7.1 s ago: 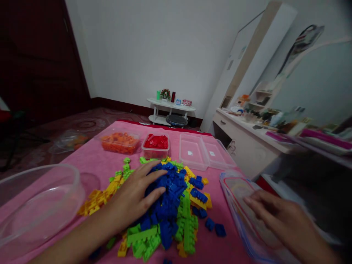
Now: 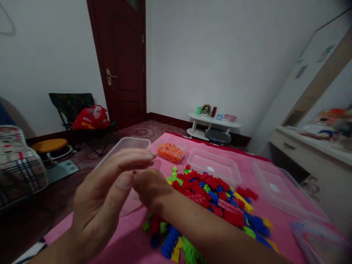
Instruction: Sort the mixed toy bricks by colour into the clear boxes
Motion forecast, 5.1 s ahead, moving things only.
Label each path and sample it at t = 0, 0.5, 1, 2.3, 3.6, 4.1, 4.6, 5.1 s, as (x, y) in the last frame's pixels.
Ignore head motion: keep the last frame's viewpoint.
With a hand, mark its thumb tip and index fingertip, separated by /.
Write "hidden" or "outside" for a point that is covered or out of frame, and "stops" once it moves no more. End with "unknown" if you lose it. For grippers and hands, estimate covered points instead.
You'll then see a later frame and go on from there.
deep clear rectangular box: hidden (125, 168) (125, 168) (125, 168) (125, 168) (125, 168) (182, 131) (206, 156)
clear rectangular box with white label: (213, 166) (213, 166) (213, 166) (223, 163) (249, 170) (236, 166) stops
left hand: (131, 173)/(150, 160) (197, 192)/(209, 186) (216, 205)/(223, 206) (217, 195)/(223, 195) (213, 190)/(219, 188) unknown

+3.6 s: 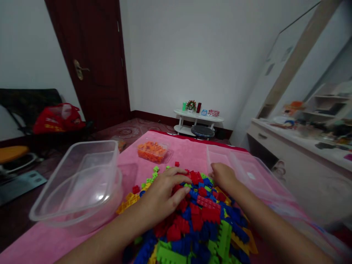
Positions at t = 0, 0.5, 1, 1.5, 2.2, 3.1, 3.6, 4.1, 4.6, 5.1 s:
deep clear rectangular box: (83, 178) (83, 178) (149, 127) (184, 151) (180, 154) (183, 158) stops
small clear rectangular box: (153, 153) (153, 153) (153, 153) (153, 153) (153, 153) (149, 153) (142, 155) (140, 156) (148, 158) (148, 158)
small clear rectangular lid: (153, 147) (153, 147) (153, 147) (153, 147) (153, 147) (153, 147) (142, 147) (141, 148) (152, 128) (208, 141)
bunch of orange toy bricks: (152, 153) (152, 153) (152, 153) (152, 153) (152, 153) (148, 153) (142, 155) (141, 157) (149, 156) (148, 156)
right hand: (209, 173)/(210, 171) (118, 196)/(98, 187) (171, 148)/(166, 150) (200, 154)/(195, 154) (191, 162)/(186, 161) (169, 154)/(165, 153) (151, 152)/(150, 152) (150, 152)/(150, 154) (158, 135)/(157, 138) (216, 146)/(215, 147)

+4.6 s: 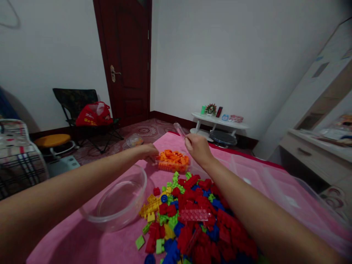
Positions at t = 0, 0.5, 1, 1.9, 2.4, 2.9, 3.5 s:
small clear rectangular box: (173, 161) (173, 161) (194, 157) (307, 218) (286, 237) (317, 239) outside
small clear rectangular lid: (181, 132) (242, 152) hidden hidden hidden hidden hidden
bunch of orange toy bricks: (173, 160) (173, 160) (194, 156) (288, 205) (261, 221) (262, 242) (259, 238)
left hand: (160, 156)/(161, 156) (161, 158)/(162, 157) (172, 155)/(174, 148) (260, 220)/(241, 182) (247, 234)/(236, 204) (252, 262)/(233, 200) (224, 194)/(219, 180)
right hand: (187, 140)/(185, 143) (253, 160)/(252, 161) (256, 165)/(246, 166) (320, 204)/(325, 190) (258, 219)/(268, 188) (279, 218)/(289, 186) (321, 226)/outside

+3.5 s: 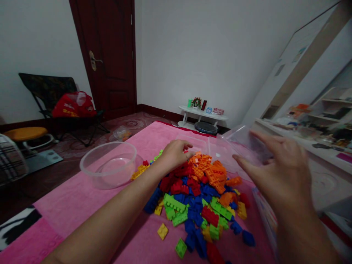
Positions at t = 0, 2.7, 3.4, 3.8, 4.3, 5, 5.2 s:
small clear rectangular box: (246, 145) (170, 137) stops
round clear plastic bowl: (110, 164) (113, 164) (136, 153) (146, 149) stops
left hand: (194, 153)/(193, 147) (124, 145)/(120, 143) unknown
right hand: (237, 154)/(252, 133) (233, 145)/(226, 140) (232, 146)/(223, 142) (228, 148)/(219, 145) (276, 144)/(275, 140) (290, 195)/(289, 192) (293, 249)/(300, 250)

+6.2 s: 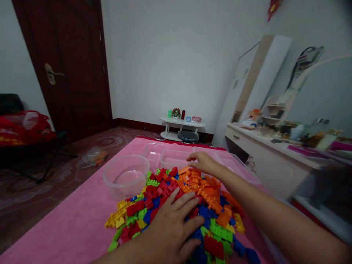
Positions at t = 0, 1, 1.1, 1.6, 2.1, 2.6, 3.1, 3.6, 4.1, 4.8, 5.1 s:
round clear plastic bowl: (127, 177) (127, 177) (127, 177) (127, 177) (121, 171) (120, 173) (124, 176) stops
left hand: (197, 242)/(206, 221) (200, 232)/(204, 221) (200, 233)/(204, 219) (205, 242)/(206, 214) (139, 179)/(138, 177) (141, 183)/(136, 185) (152, 172)/(149, 168) (153, 174)/(151, 171) (156, 175)/(153, 171) (164, 181)/(166, 180) (171, 185)/(174, 179)
right hand: (191, 164)/(187, 162) (160, 163)/(155, 164) (161, 162)/(157, 165) (161, 168)/(157, 169) (160, 167)/(156, 169) (161, 171)/(156, 169) (219, 158)/(218, 157) (222, 174)/(226, 173) (222, 172)/(225, 169) (195, 167)/(196, 167) (196, 159)/(200, 157)

